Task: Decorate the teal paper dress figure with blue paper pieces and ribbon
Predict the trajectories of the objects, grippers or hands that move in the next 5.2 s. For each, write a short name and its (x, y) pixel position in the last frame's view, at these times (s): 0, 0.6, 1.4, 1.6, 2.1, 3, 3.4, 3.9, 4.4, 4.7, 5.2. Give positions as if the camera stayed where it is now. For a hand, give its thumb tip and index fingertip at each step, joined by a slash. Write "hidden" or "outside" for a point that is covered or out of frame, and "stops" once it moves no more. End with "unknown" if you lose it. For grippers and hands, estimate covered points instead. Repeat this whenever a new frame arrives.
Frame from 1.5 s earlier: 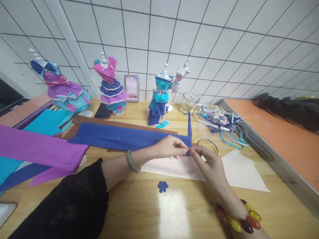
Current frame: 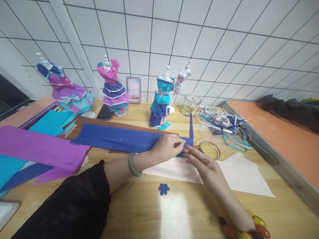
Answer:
thin white ribbon strip: (186, 144) (193, 147) (190, 149) (191, 150) (189, 147) (188, 147) stops
left hand: (184, 144)/(187, 146) (189, 147)/(193, 149) (190, 150)/(193, 155) (191, 150)/(191, 155) (190, 147)/(191, 150) (184, 152)/(187, 157) (183, 152)/(191, 149) (184, 151)/(193, 150) (185, 152)/(192, 150) (184, 148)/(188, 148) (187, 150)/(188, 151)
right hand: (190, 155)/(186, 147) (197, 154)/(194, 148) (193, 157)/(191, 152) (193, 155)/(192, 152) (192, 152)/(190, 149) (190, 151)/(187, 148) (193, 149)/(191, 151) (191, 150)/(190, 150) (192, 149)/(190, 151) (193, 148)/(190, 152) (189, 150)/(187, 152)

